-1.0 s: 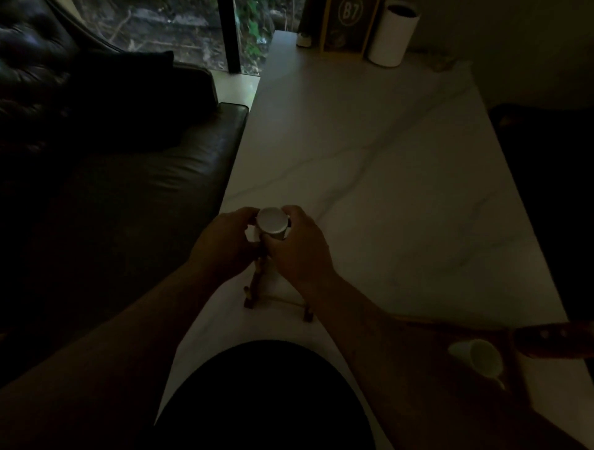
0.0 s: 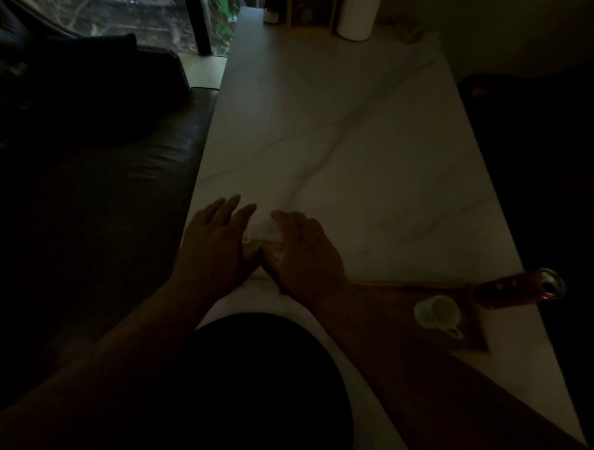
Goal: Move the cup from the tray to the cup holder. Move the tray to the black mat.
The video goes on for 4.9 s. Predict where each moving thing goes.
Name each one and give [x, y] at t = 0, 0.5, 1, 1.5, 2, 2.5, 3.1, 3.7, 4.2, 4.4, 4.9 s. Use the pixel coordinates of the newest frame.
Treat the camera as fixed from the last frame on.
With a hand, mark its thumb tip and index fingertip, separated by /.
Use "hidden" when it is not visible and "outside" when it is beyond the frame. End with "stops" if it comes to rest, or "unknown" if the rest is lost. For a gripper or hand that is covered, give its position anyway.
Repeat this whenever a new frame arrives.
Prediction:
small white cup with handle: [438, 315] [438, 315] [452, 325] [400, 260] [300, 208] [297, 220] [300, 222] [291, 227] stops
left hand: [270, 251]/[257, 208] [412, 330]/[410, 271] [458, 332]/[446, 296] [425, 280]/[397, 244] [298, 227]/[284, 204] [298, 234]/[282, 217] [303, 247]/[286, 206] [347, 279]/[334, 225] [380, 316]/[366, 268] [380, 332]/[355, 282] [373, 329]/[351, 284]
right hand: [265, 252]/[283, 217] [430, 324]/[453, 274] [462, 338]/[459, 316] [417, 259]/[412, 264] [287, 210]/[307, 200] [284, 219]/[304, 213] [289, 220]/[311, 213] [361, 275]/[381, 232] [429, 333]/[437, 293] [450, 339]/[459, 299] [442, 334]/[459, 296]

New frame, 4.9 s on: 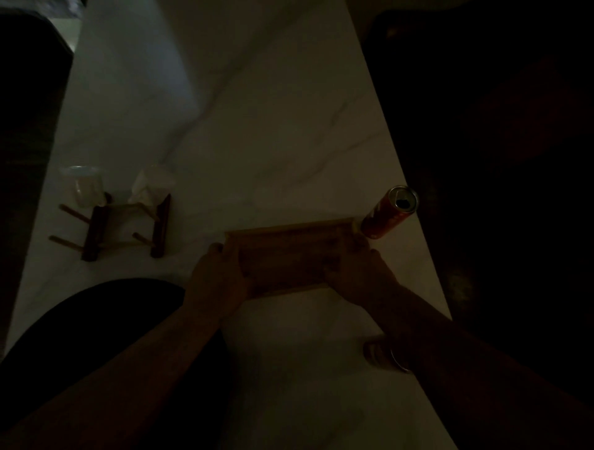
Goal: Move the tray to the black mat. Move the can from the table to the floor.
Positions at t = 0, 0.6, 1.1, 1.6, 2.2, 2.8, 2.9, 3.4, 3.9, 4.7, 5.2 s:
rectangular wooden tray: [291, 258] [247, 270] [167, 347] [105, 396] [112, 398] [106, 395] stops
red soda can: [389, 212] [389, 212] [389, 212] [389, 212] [389, 212] [389, 212] [389, 212] [389, 212] [389, 212] [388, 355] outside
red soda can: [385, 355] [385, 355] [385, 355] [385, 355] [385, 355] [385, 355] [385, 355] [385, 355] [390, 327] [295, 419] outside
left hand: [252, 276]/[229, 235] [178, 273]/[166, 246] [63, 342]/[68, 332] outside [29, 405]/[10, 376] [311, 424]/[273, 352] [347, 427]/[305, 352] [419, 398]/[372, 326] [410, 352]/[384, 310] outside/[290, 425] outside
right hand: [322, 269]/[341, 231] [312, 261]/[328, 237] [241, 321]/[249, 314] [185, 366]/[192, 365] [181, 362]/[203, 350] outside/[339, 379] outside/[365, 388] [425, 368]/[442, 315] [383, 251]/[421, 210] [371, 402]/[399, 361] outside

